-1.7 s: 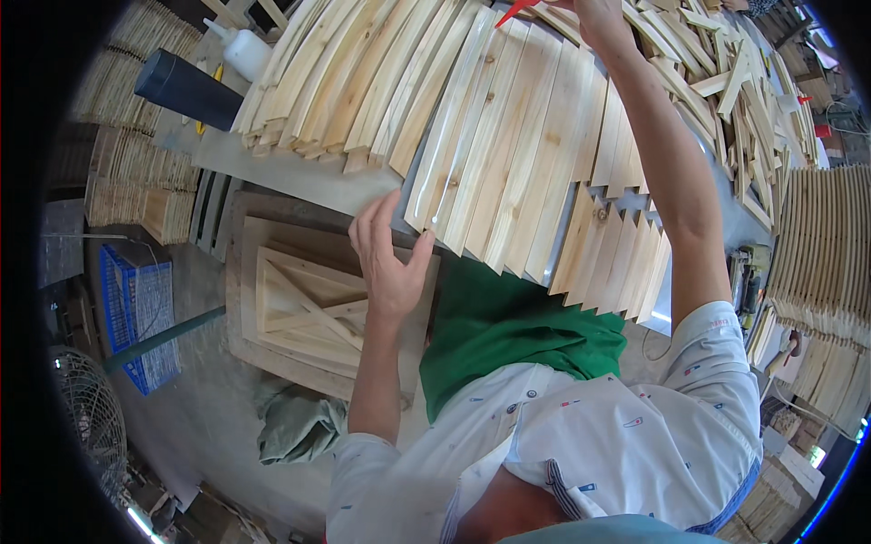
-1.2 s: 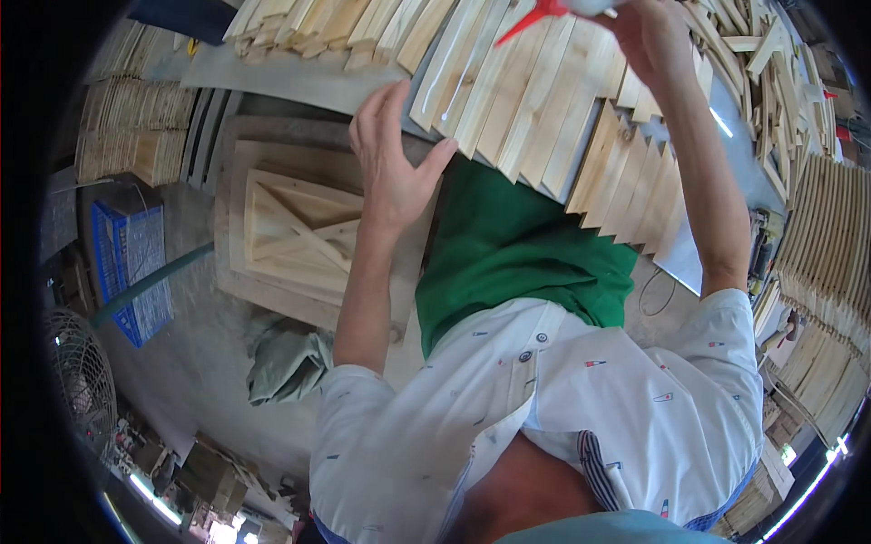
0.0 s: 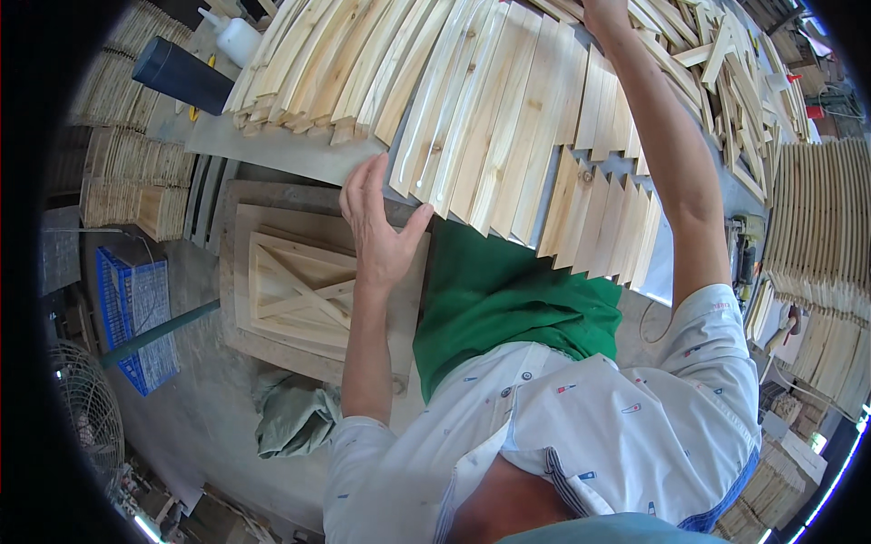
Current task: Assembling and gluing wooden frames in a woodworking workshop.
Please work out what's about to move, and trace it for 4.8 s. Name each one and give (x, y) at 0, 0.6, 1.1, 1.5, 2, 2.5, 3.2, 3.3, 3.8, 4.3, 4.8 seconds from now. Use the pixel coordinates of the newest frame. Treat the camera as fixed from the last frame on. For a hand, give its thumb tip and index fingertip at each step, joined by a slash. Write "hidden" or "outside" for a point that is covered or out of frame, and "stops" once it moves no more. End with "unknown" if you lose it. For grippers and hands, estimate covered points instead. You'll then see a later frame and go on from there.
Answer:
white glue bottle with red nozzle: (532, 49) (531, 109) (530, 30) (540, 60) (555, 110) (568, 44) (590, 70) (605, 91) (578, 93) (597, 103) (616, 114)
left hand: (425, 210)/(380, 157) (452, 211)/(408, 151) (445, 213)/(409, 154) (448, 219)/(410, 157) unknown
right hand: outside (532, 99)/(521, 85) outside outside (565, 107)/(548, 92) (585, 9)/(577, 1) (635, 32)/(627, 19) (627, 69)/(612, 53) (588, 78)/(578, 60) outside (630, 95)/(621, 79)

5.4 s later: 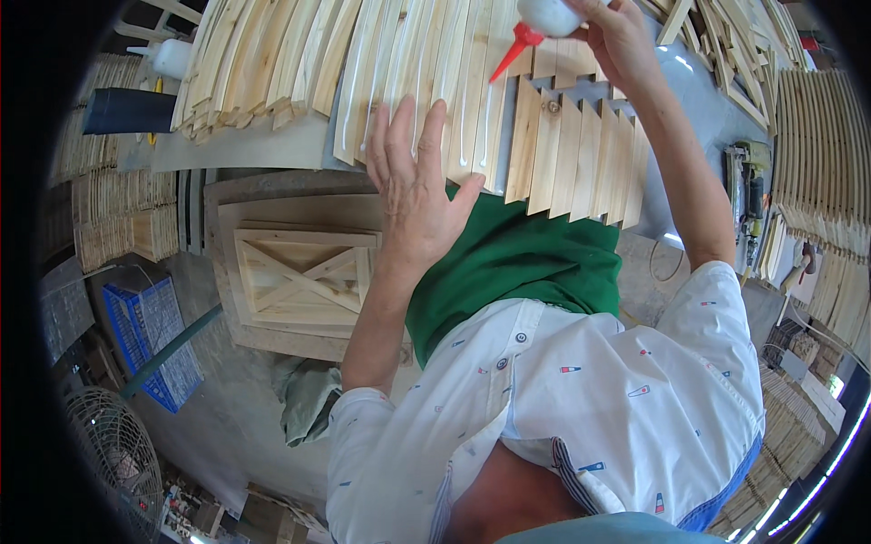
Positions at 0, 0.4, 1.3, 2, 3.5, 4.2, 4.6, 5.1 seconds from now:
white glue bottle with red nozzle: (553, 14) outside (593, 1) outside (634, 28) outside (641, 25) outside
left hand: (472, 178)/(443, 102) (466, 183)/(436, 108) (500, 95)/(511, 74) (508, 81)/(522, 64) unknown
right hand: (608, 5)/outside outside outside outside (651, 14)/(642, 3) outside (663, 5)/outside outside

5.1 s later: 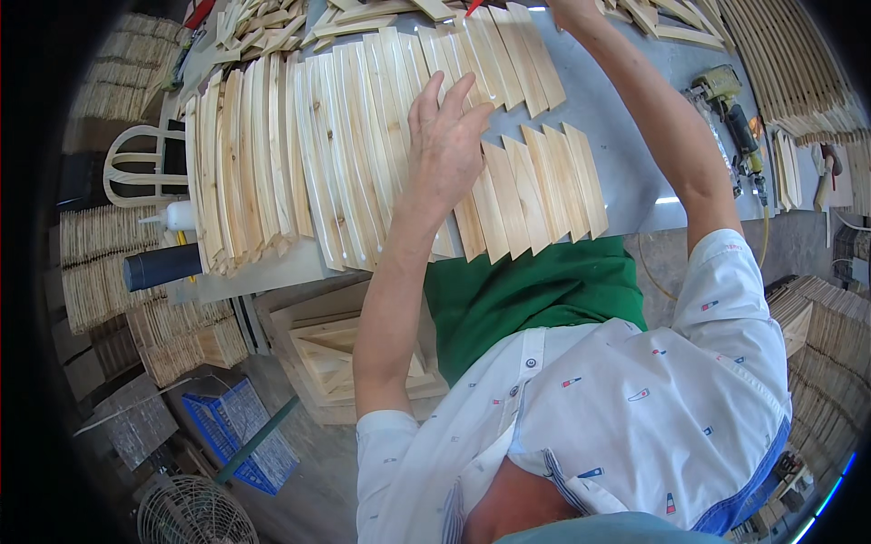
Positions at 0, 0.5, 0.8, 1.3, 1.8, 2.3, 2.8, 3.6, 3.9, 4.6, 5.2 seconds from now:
white glue bottle with red nozzle: (476, 4) (550, 21) (502, 10) (558, 21) (528, 19) (546, 24) (586, 28) (628, 56) (542, 123) (462, 121) (530, 128)
left hand: (469, 130)/(488, 110) (478, 127)/(506, 107) (482, 128)/(501, 112) (493, 122)/(519, 108) unknown
right hand: outside outside outside outside outside outside outside (650, 14)/(638, 0) (548, 102)/(531, 81) (481, 45)/(476, 29) (528, 111)/(512, 93)

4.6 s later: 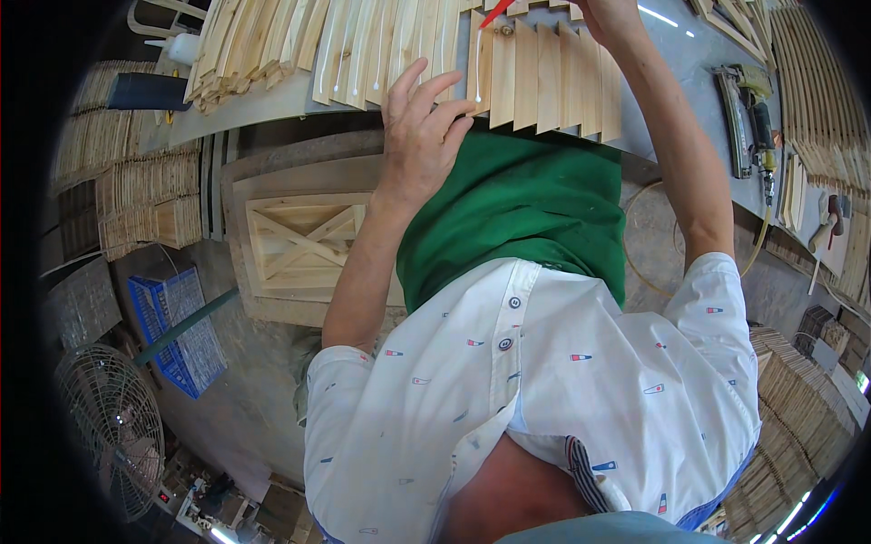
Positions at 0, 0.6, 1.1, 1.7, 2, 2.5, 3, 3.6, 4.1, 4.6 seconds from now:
white glue bottle with red nozzle: (505, 5) (569, 27) (553, 12) (571, 20) (559, 13) (588, 34) (628, 35) (575, 21) (636, 58) (592, 24)
left hand: (464, 122)/(467, 110) (486, 132)/(484, 119) (490, 133)/(491, 120) (506, 134)/(508, 121) (510, 135)/(512, 122) (526, 137)/(529, 124) (535, 136)/(542, 121) (544, 134)/(551, 122) (566, 143)/(572, 134) (565, 141)/(573, 131)
right hand: outside (576, 5)/outside outside outside outside (613, 2)/outside outside outside (672, 40)/(652, 27) outside

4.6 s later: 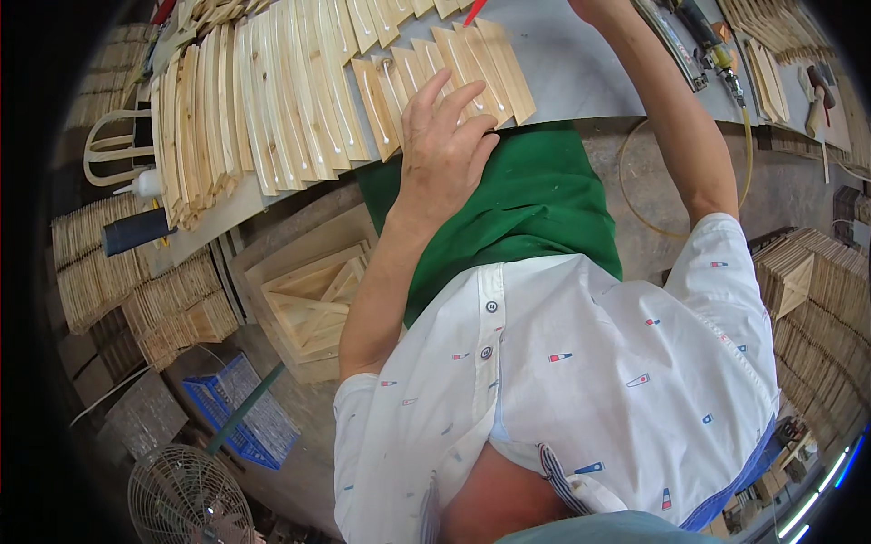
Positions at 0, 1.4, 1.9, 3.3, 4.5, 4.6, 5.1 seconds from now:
white glue bottle with red nozzle: (478, 5) hidden (817, 91) (814, 99) stops
pneumatic nail gun: (691, 30) (691, 30) (691, 30) (691, 30) (715, 24) (718, 24) (714, 8)
framed wooden panel: hidden hidden hidden hidden (619, 70) (605, 56) (611, 33)
left hand: (488, 137)/(490, 124) (495, 167)/(509, 145) (507, 158)/(519, 134) unknown
right hand: outside (784, 27)/(764, 8) (804, 93)/(803, 89) unknown

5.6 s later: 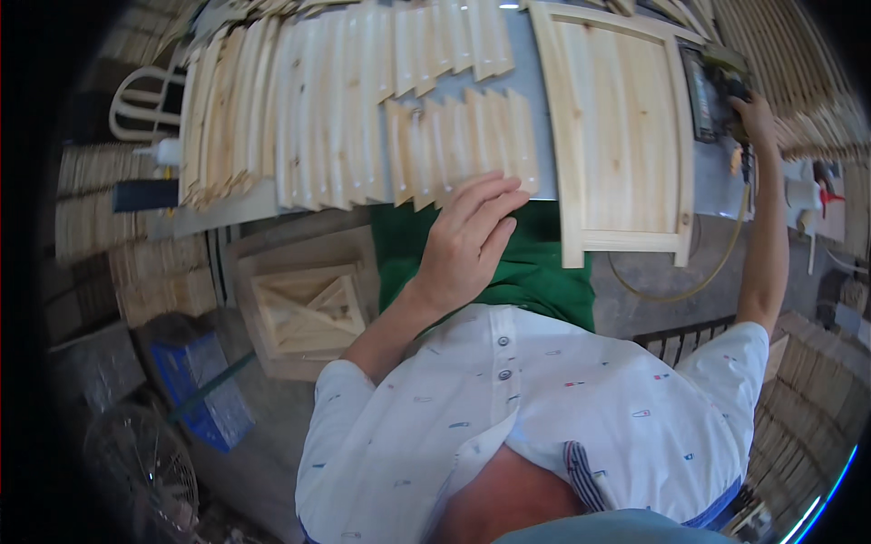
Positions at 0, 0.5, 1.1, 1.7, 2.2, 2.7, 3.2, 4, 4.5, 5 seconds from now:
framed wooden panel: (616, 133) (616, 133) (616, 133) (616, 133) (616, 133) (614, 130) (623, 172) (608, 164) (616, 128) (605, 124)
long mitred wooden slat: (286, 116) (286, 116) (286, 116) (271, 118) (599, 109) (627, 139) (614, 154) (606, 158) (631, 126) (625, 134)
left hand: (505, 224)/(519, 199) (390, 195)/(384, 166) (293, 201)/(278, 186) (275, 215)/(263, 205) (545, 202)/(543, 177) (568, 126)/(565, 96) (577, 119)/(570, 92) (575, 115)/(569, 91) (578, 129)/(572, 99) (575, 132)/(571, 101)
right hand: (728, 96)/(733, 93) (587, 54)/(585, 34) (466, 106)/(460, 87) (403, 145)/(402, 128) (597, 109)/(610, 88) (620, 151)/(637, 129) (619, 130)/(630, 121) (607, 138)/(622, 130) (614, 132)/(629, 115) (625, 103)/(640, 81)

